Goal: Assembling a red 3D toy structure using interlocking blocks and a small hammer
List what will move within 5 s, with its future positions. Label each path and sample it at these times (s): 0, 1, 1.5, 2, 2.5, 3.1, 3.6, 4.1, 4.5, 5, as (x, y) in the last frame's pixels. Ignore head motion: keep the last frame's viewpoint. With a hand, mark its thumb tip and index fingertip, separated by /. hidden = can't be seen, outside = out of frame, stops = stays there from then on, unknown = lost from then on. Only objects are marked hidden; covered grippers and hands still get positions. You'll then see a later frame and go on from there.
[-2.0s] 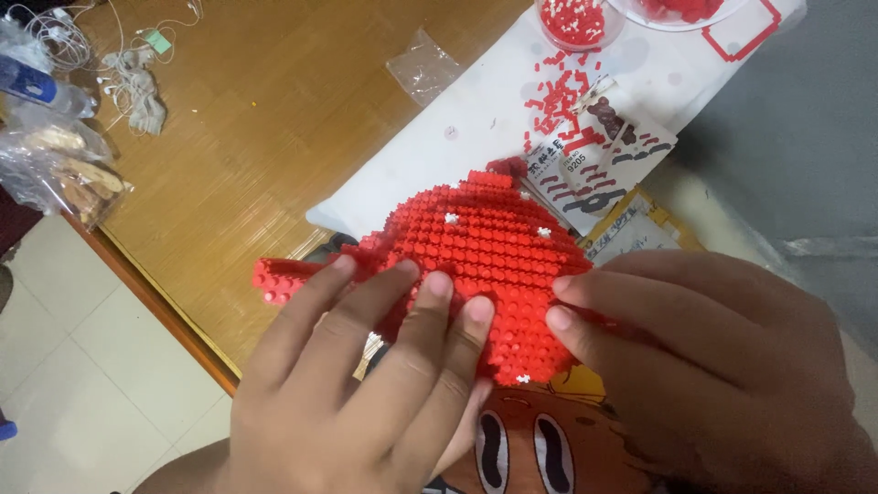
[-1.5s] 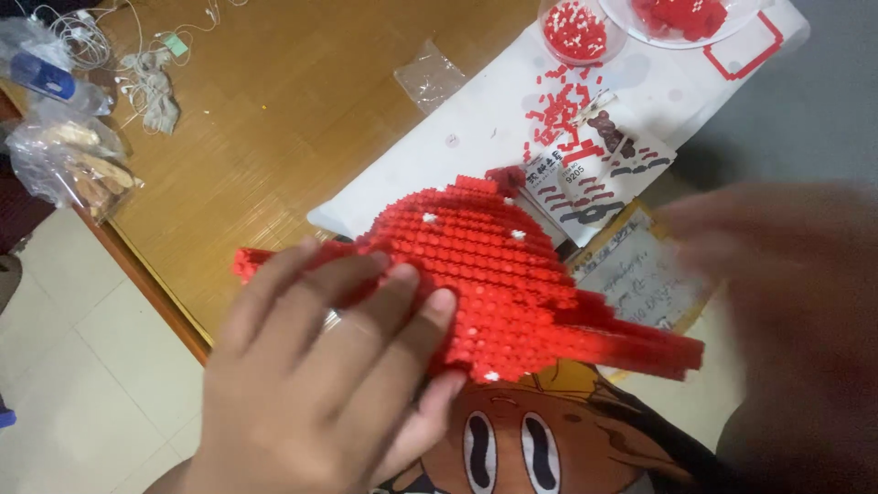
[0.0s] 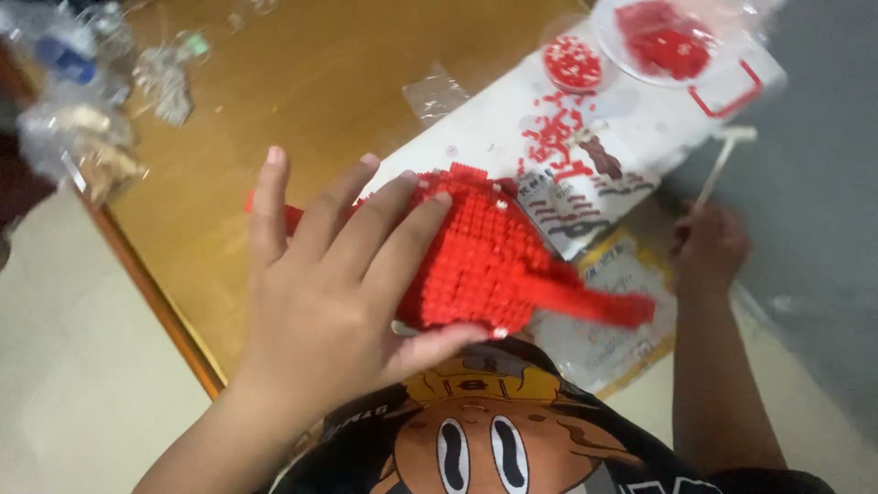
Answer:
red block toy structure: (453, 254) (414, 286) (416, 289) (416, 290) (416, 292) (424, 281) (425, 284) (418, 291) (427, 284) (418, 286)
small white hammer: (719, 165) (782, 421) (588, 341) (566, 290) (564, 289) (628, 298) (508, 273) (521, 290) (800, 435) (585, 298)
left hand: (490, 339)/(438, 199) (455, 358)/(425, 222) (456, 346)/(428, 226) (454, 343)/(424, 227) (459, 344)/(417, 228) (464, 333)/(393, 217) (464, 336)/(386, 222) (457, 354)/(387, 223) (471, 335)/(385, 224) (454, 345)/(380, 222)
right hand: (703, 208)/(688, 208) outside/(642, 467) (603, 451)/(572, 435) (577, 381)/(574, 438) (587, 395)/(563, 416) (621, 437)/(582, 430) (538, 381)/(528, 411) (536, 387)/(555, 442) (597, 454)/(605, 446) (592, 432)/(556, 450)

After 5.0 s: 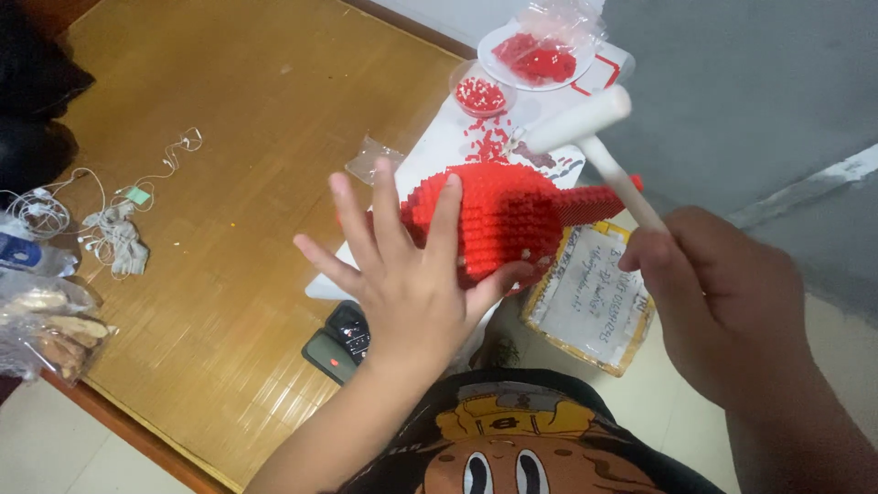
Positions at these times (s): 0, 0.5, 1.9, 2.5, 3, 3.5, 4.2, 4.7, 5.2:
red block toy structure: (488, 222) (482, 226) (485, 226) (487, 228) (490, 223) (492, 221) (478, 217) (480, 201) (483, 197)
small white hammer: (606, 165) (522, 195) (703, 163) (616, 177) (767, 178) (717, 196) (673, 212) (604, 190) (575, 163)
left hand: (527, 260)/(450, 182) (530, 275)/(427, 193) (525, 270)/(430, 196) (519, 268)/(429, 198) (506, 264)/(454, 197) (506, 262)/(452, 196) (512, 261)/(483, 209) (517, 261)/(488, 214) (518, 257)/(497, 225)
right hand: (653, 239)/(636, 279) (570, 261)/(596, 301) (656, 287)/(649, 276) (624, 276)/(604, 287) (689, 293)/(671, 324) (703, 282)/(668, 327) (746, 246)/(720, 262) (636, 156)/(642, 160) (612, 155)/(610, 170)

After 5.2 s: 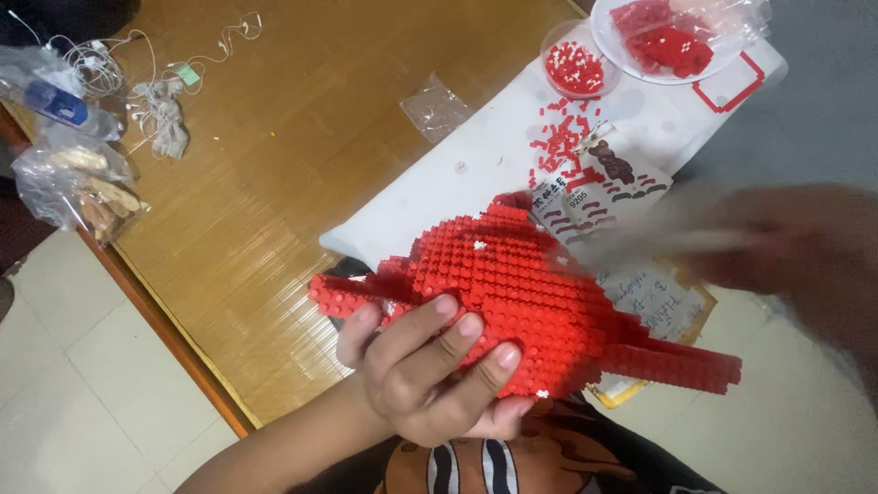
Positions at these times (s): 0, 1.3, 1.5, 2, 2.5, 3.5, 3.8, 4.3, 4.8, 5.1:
small white hammer: (652, 244) (608, 282) (615, 258) (694, 280) (653, 276) (585, 271) (603, 270) (613, 278) (622, 287) (628, 292)
right hand: (706, 260)/(695, 270) (711, 284)/(696, 295) (710, 282)/(705, 300) (757, 291)/(752, 309) (706, 277)/(716, 280) (697, 272)/(687, 268) (707, 278)/(711, 291) (720, 271)/(736, 282) (781, 289)/(756, 312) (737, 283)/(700, 297)

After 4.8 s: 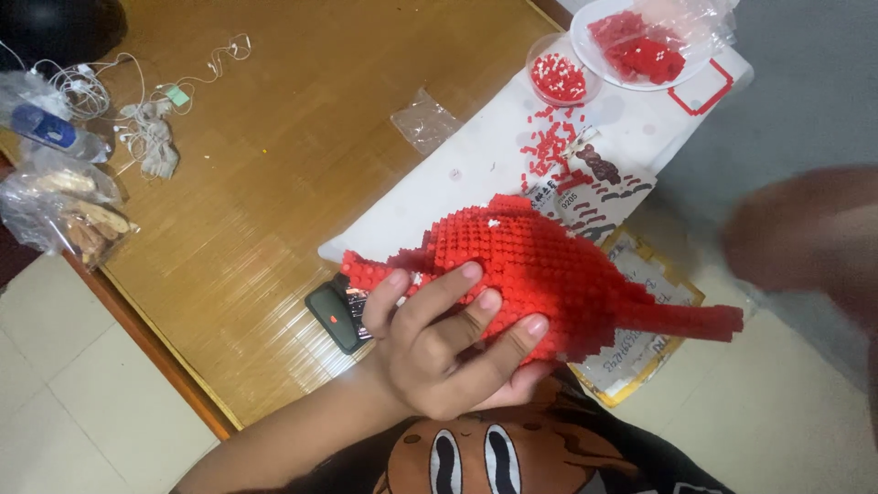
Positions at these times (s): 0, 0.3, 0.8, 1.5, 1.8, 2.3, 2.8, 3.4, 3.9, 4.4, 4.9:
red block toy structure: (521, 281) (520, 283) (520, 282) (518, 284) (521, 283) (519, 282) (515, 284) (516, 281) (516, 284) (516, 291) (517, 299)
small white hammer: (619, 266) (625, 271) (667, 266) (654, 280) (647, 286) (687, 260) (613, 221) (594, 255) (689, 210) (807, 153) (609, 227)
left hand: (543, 364)/(535, 326) (547, 364)/(536, 326) (547, 365)/(536, 326) (544, 370)/(496, 344) (544, 369)/(491, 347) (544, 365)/(488, 343) (545, 364)/(490, 344) (544, 364)/(492, 341) (543, 365)/(491, 344) (543, 367)/(493, 343) (542, 359)/(526, 331)
right hand: (766, 239)/(746, 270) (724, 252)/(692, 270) (755, 246)/(727, 273) (752, 246)/(704, 251) (718, 219)/(717, 250) (695, 133)/(749, 190) (651, 121)/(655, 170) (620, 254)/(698, 206) (626, 141)/(682, 191) (695, 151)/(706, 188) (664, 159)/(672, 195)

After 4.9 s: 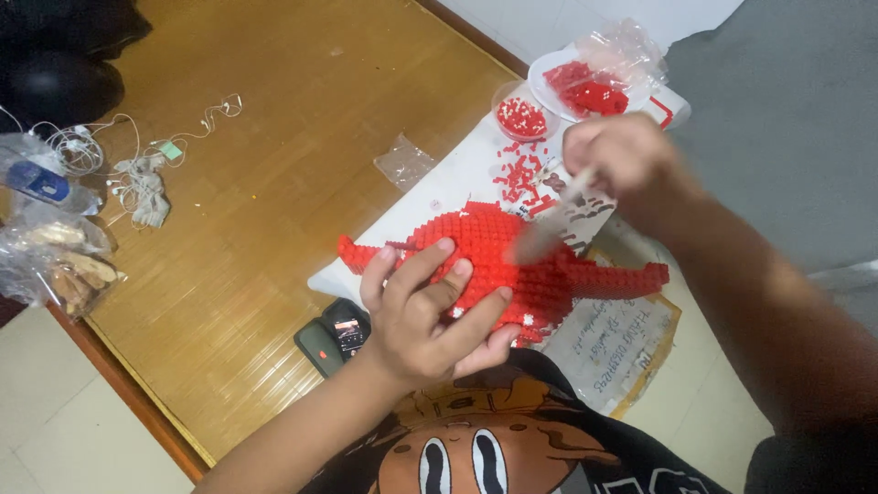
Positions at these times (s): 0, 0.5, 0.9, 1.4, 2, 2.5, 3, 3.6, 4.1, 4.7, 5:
red block toy structure: (490, 274) (490, 277) (494, 275) (502, 288) (496, 313) (490, 315) (487, 316) (483, 302) stops
small white hammer: (560, 213) (733, 114) (832, 174) (798, 379) (877, 362) (633, 349) outside (635, 297) (649, 299) (624, 280) (586, 328)
left hand: (514, 324)/(499, 299) (516, 333)/(469, 307) (522, 332)/(503, 270) (535, 325)/(512, 240) (529, 344)/(500, 269) (514, 338)/(500, 274) (503, 331)/(498, 270) (520, 337)/(457, 255) (513, 330)/(453, 259) (512, 340)/(398, 251) (504, 333)/(397, 250)
right hand: (593, 154)/(604, 182) (582, 142)/(602, 169) (766, 213)/(780, 233) (733, 377)/(708, 402) (784, 478)/(721, 420) (690, 443)/(651, 419) (731, 469)/(694, 431) (650, 418)/(616, 404) (649, 445)/(617, 454) (623, 420)/(593, 400) (602, 416)/(572, 389)

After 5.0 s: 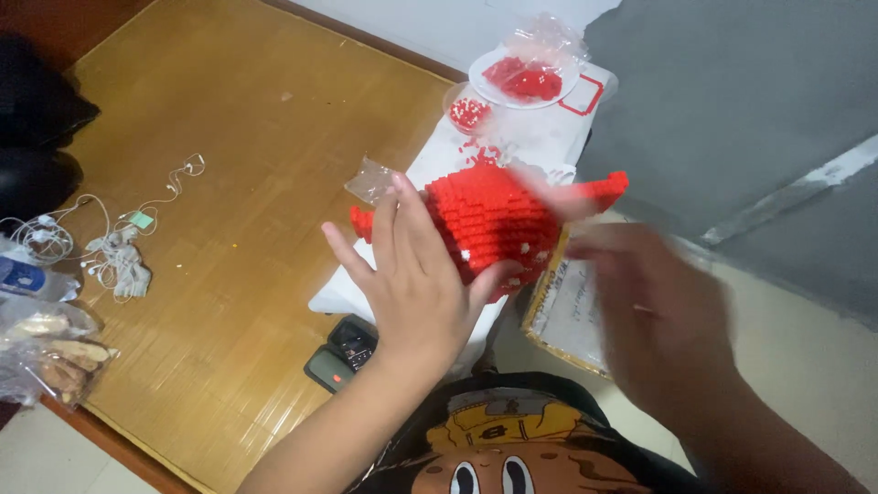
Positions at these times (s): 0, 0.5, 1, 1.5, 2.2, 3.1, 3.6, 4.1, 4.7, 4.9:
small white hammer: (565, 206) (534, 215) (744, 196) (793, 260) (549, 198) (677, 146) (758, 203) (549, 226) (628, 177) (758, 256)
left hand: (504, 261)/(400, 190) (512, 257)/(405, 185) (514, 256)/(444, 181) (508, 258)/(470, 192) (510, 257)/(468, 190) (507, 256)/(437, 187) stops
right hand: (594, 263)/(568, 264) (589, 290)/(600, 306) (711, 288)/(663, 304) (667, 297)/(646, 310) (601, 277)/(613, 306) (639, 269)/(629, 294) (645, 282)/(595, 277) (606, 290)/(591, 322) (633, 288)/(618, 340) (659, 301)/(616, 353)

